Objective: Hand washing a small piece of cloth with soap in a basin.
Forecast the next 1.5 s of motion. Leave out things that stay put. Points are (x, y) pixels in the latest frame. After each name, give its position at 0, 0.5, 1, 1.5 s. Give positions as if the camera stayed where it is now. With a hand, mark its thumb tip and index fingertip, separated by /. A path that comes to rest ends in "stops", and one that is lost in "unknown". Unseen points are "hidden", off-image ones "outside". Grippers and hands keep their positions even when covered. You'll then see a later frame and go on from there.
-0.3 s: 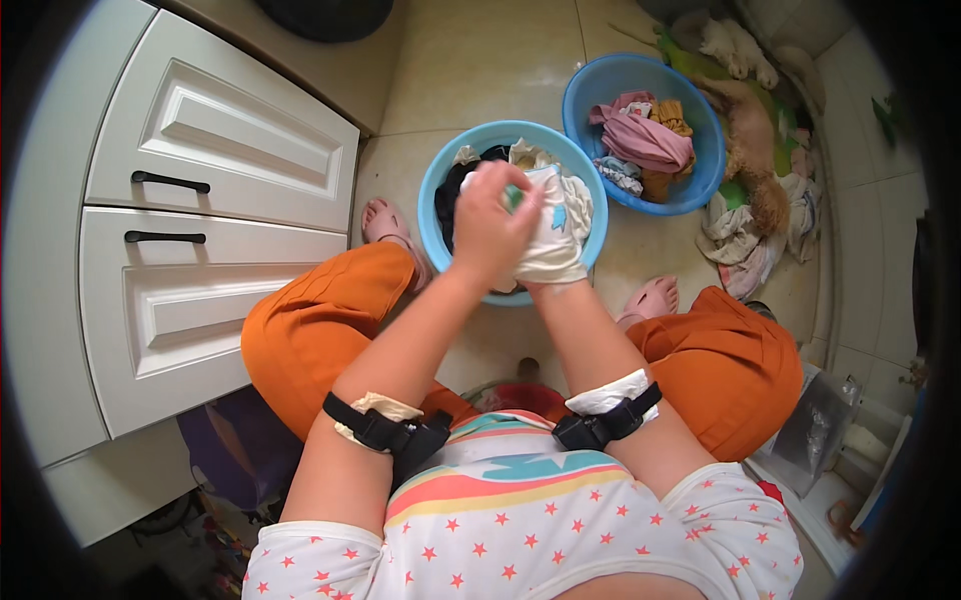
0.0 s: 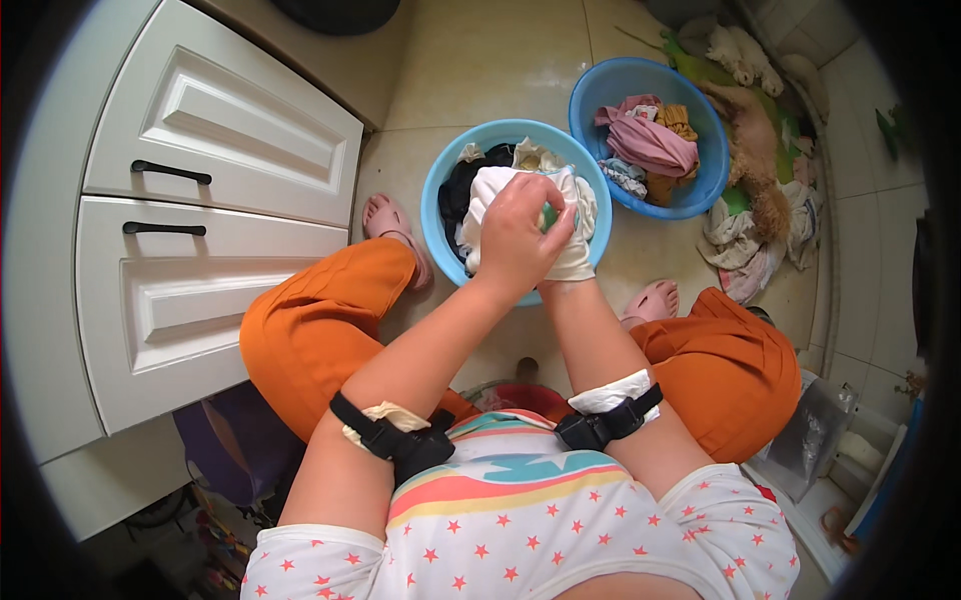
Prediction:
green soap bar: (548, 214) (477, 167) (555, 227) (483, 169)
white cloth with blue print: (553, 229) (531, 225) (552, 207) (538, 221)
left hand: (555, 197)/(538, 196) (515, 171)/(500, 175) (568, 216)/(557, 212) (512, 168)/(502, 171)
right hand: (557, 190)/(544, 182) (529, 187)/(508, 172) (535, 185)/(513, 169) (531, 178)/(510, 163)

